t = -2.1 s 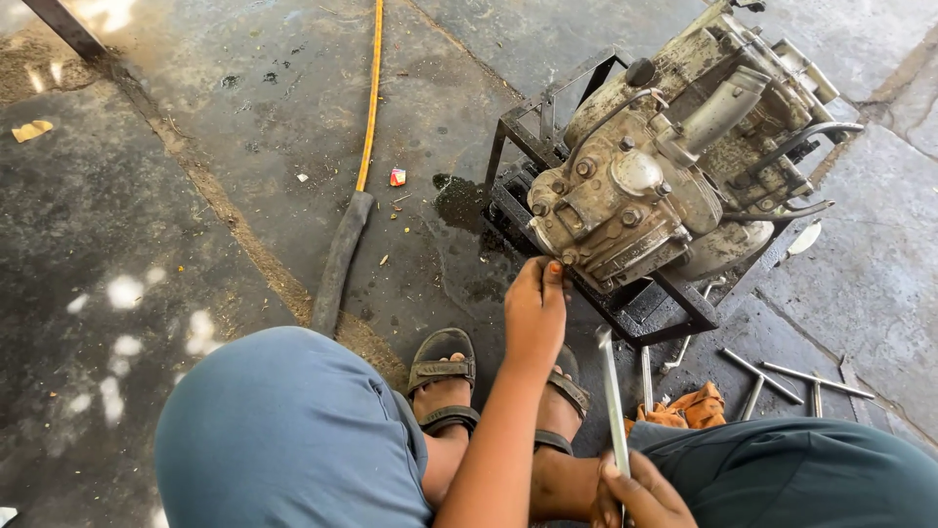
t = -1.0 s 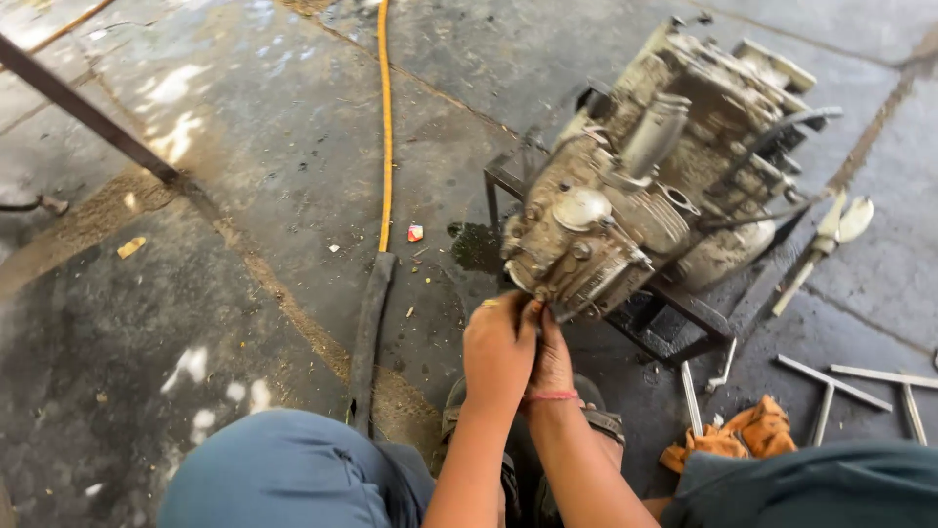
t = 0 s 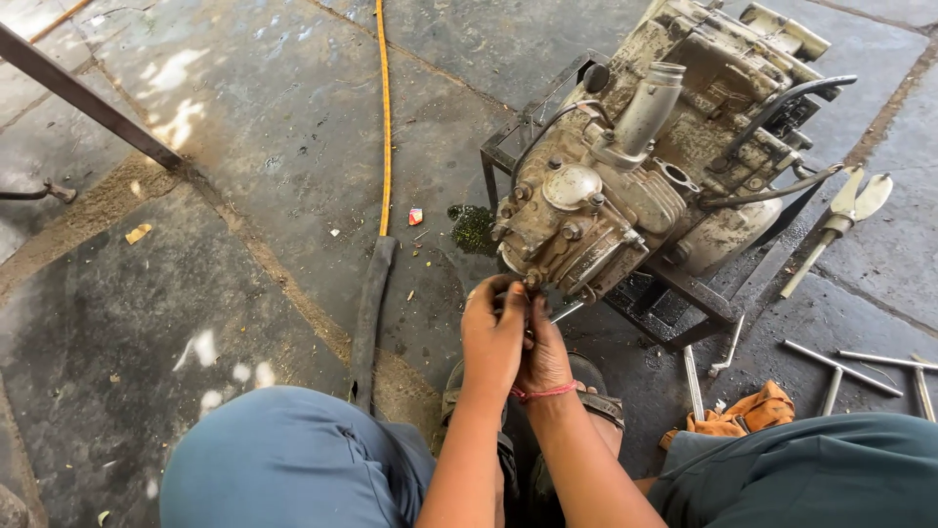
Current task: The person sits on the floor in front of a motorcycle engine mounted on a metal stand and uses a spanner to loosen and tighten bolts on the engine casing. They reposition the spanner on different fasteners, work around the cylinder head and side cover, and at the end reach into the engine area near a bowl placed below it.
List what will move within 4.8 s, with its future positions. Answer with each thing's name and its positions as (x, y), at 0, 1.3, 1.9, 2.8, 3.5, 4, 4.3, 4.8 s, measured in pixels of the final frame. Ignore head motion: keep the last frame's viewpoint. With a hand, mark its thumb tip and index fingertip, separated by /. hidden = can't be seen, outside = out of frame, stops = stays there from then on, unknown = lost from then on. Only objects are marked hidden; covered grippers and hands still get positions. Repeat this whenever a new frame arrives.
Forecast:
silver ring spanner: (558, 314) (566, 310) (569, 303) (562, 311) (549, 379) (523, 355) stops
round metal oil bowl: hidden hidden hidden hidden hidden (644, 208) (667, 180) (618, 227)
small dark bolt: (529, 283) (539, 275) (536, 271) (527, 272) (522, 290) (550, 282) (547, 272) (561, 263)
left hand: (514, 285)/(517, 287) (530, 284)/(538, 283) (524, 276)/(532, 273) (516, 274)/(530, 274) (520, 296)/(519, 286) (540, 285)/(542, 284) (540, 275)/(541, 277) (556, 265)/(552, 260)
right hand: (537, 302)/(517, 296) (550, 284)/(539, 286) (553, 280)/(539, 284) (557, 280)/(544, 287) (552, 385)/(562, 392) (697, 245)/(673, 264) (710, 223)/(690, 229) (634, 280)/(612, 284)

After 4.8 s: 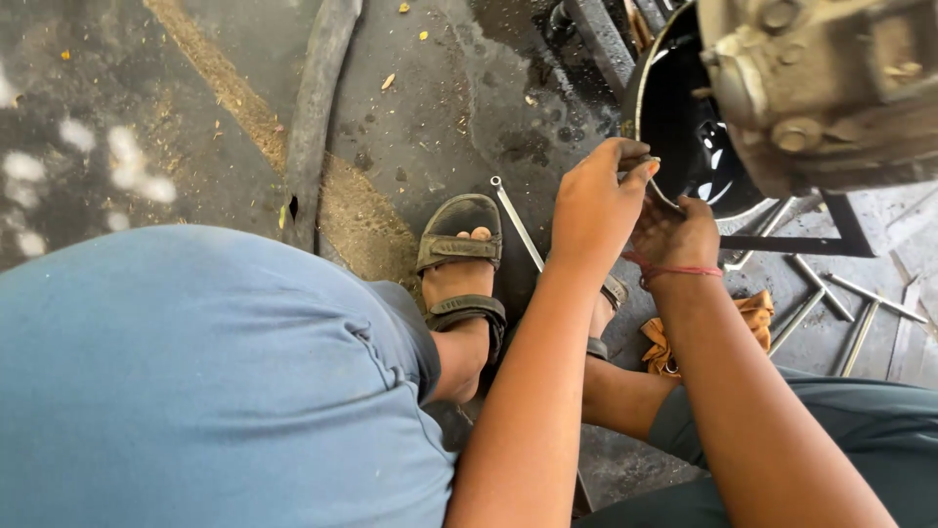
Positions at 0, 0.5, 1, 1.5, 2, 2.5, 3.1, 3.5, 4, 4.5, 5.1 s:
round metal oil bowl: (703, 120) (680, 146) (691, 191) (765, 207) (735, 204) (851, 238) outside stops
small dark bolt: (652, 160) (628, 172) hidden hidden hidden hidden hidden hidden hidden (693, 175) (729, 185)
left hand: (647, 161)/(638, 150) (627, 178)/(614, 165) (611, 203)/(600, 196) (592, 207)/(588, 201) (573, 196)/(569, 198) (633, 190)/(617, 167) (635, 183)/(622, 173) (639, 184)/(633, 155) (668, 183)/(658, 164) (686, 178)/(680, 176) (724, 206)/(722, 188)
right hand: (684, 196)/(653, 190) (678, 196)/(655, 201) (678, 193)/(640, 207) (666, 205)/(681, 190) (668, 207)/(667, 192) (683, 249)/(688, 206) (683, 227)/(695, 187) (701, 234)/(716, 187) (719, 254)/(747, 194) (690, 234)/(702, 185) (733, 194)/(725, 178)

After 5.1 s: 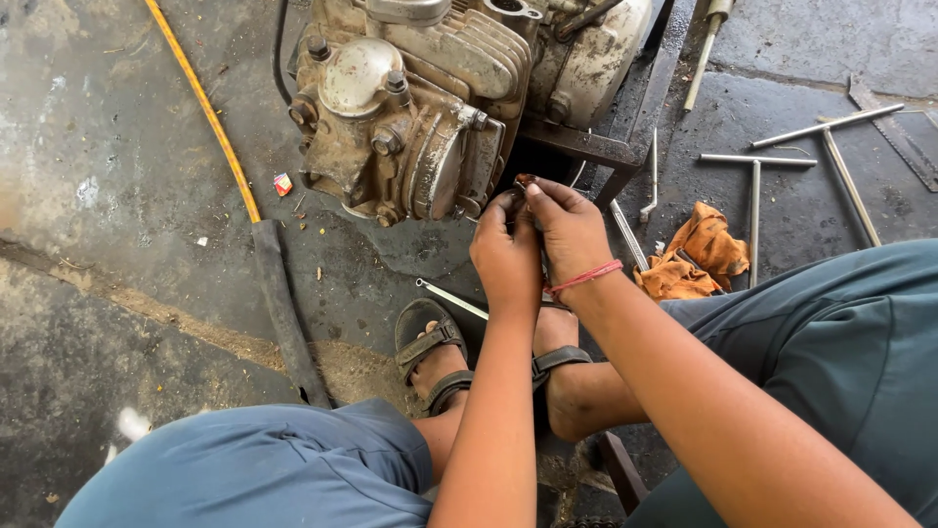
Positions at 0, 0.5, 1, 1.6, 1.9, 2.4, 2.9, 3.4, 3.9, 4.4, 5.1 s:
small dark bolt: (522, 188) (515, 188) (513, 205) (518, 199) (519, 196) (513, 201) (512, 209) (638, 109) (624, 121) (614, 135) (614, 135)
left hand: (523, 205)/(518, 193) (516, 202)/(506, 198) (524, 215)/(502, 194) (523, 216)/(507, 200) (519, 208)/(515, 210) (519, 207)/(511, 210) (523, 217)/(500, 209) (526, 237)/(501, 224) (528, 240)/(509, 235) (474, 253)/(466, 255) (343, 190)/(346, 184)
right hand: (531, 189)/(523, 182) (537, 204)/(519, 188) (526, 198)/(523, 203) (529, 193)/(523, 195) (538, 181)/(530, 189) (534, 188)/(525, 187) (518, 193)/(522, 194) (643, 96)/(668, 92) (636, 109)/(665, 105) (663, 77)/(678, 94) (562, 191)/(571, 187)

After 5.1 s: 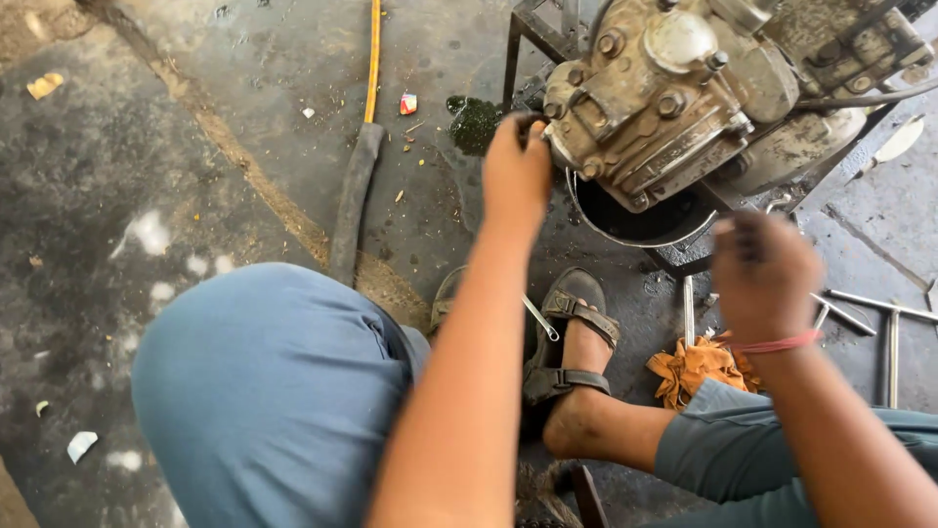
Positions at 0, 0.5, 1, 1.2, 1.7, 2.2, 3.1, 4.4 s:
silver ring spanner: (529, 307) (517, 285) (525, 267) (529, 256) (547, 214) (562, 208) (571, 211) (549, 197)
left hand: (529, 124)/(525, 120) (504, 87)/(475, 49) (474, 97)/(461, 83) (474, 99)/(466, 89) (502, 107)/(508, 100) (534, 99)/(543, 109) (535, 102)/(541, 106) (532, 114)/(540, 127)
right hand: (724, 231)/(731, 231) (526, 306)/(536, 275) (545, 292)/(543, 280) (565, 266)/(567, 260) (574, 234)/(562, 231) (578, 223)/(560, 220) (597, 227)/(574, 216) (555, 240)/(569, 232)

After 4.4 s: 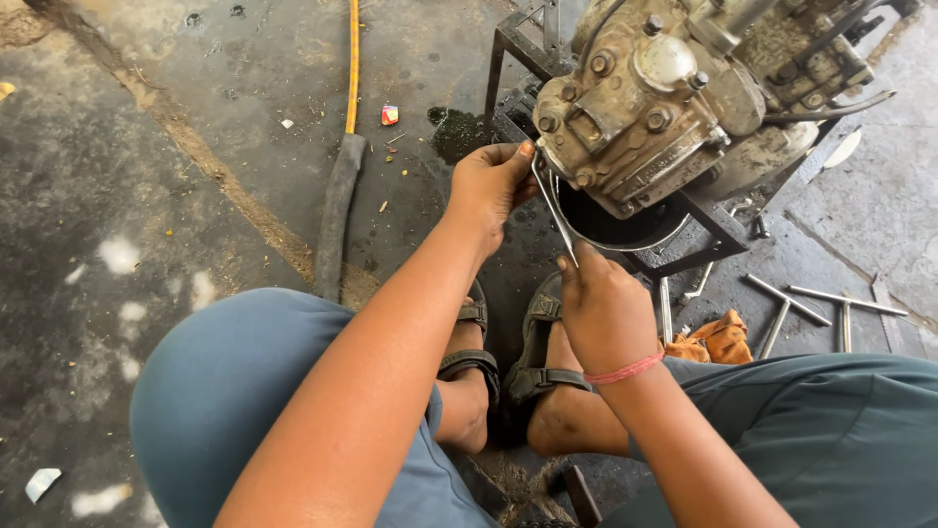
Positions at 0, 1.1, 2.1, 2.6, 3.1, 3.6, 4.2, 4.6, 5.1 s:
silver ring spanner: (560, 223) (559, 226) (569, 230) (559, 243) (472, 189) (384, 135) (529, 288) (523, 319) (514, 329)
left hand: (530, 144)/(536, 156) (530, 144)/(537, 158) (550, 91)/(531, 92) (689, 100)/(683, 75) (688, 103)/(691, 62) (648, 132)/(677, 82) (553, 164)/(549, 151) (548, 169)/(562, 174) (548, 175)/(552, 173)
right hand: (563, 260)/(572, 252) (567, 258)/(573, 248) (597, 259)/(593, 288) (582, 253)/(595, 283) (536, 224)/(551, 244) (384, 98)/(372, 105) (503, 309)/(501, 339) (507, 342)/(507, 360) (518, 343)/(525, 341)

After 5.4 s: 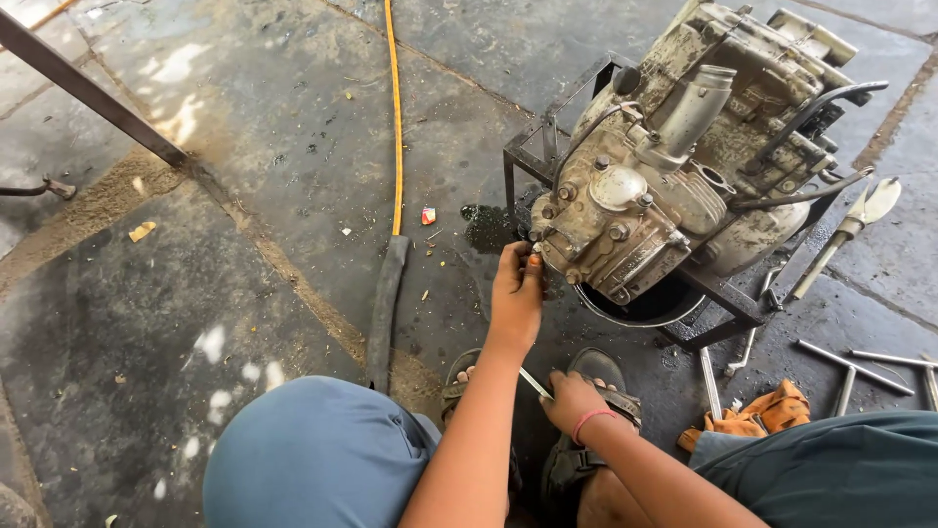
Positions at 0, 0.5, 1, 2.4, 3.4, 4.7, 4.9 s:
round metal oil bowl: (642, 293) (642, 293) (642, 293) (609, 229) (595, 220) (619, 223) hidden
left hand: (538, 256)/(542, 254) (535, 254)/(534, 252) (536, 250)/(536, 245) (539, 229)/(540, 214) (577, 243)/(553, 212) (582, 238)/(558, 190) (584, 236)/(559, 191)
right hand: (544, 397)/(550, 387) (544, 264)/(530, 255) (555, 260)/(538, 248) (565, 268)/(547, 271) (590, 232)/(563, 225) (604, 229)/(576, 228) (588, 227)/(561, 218)

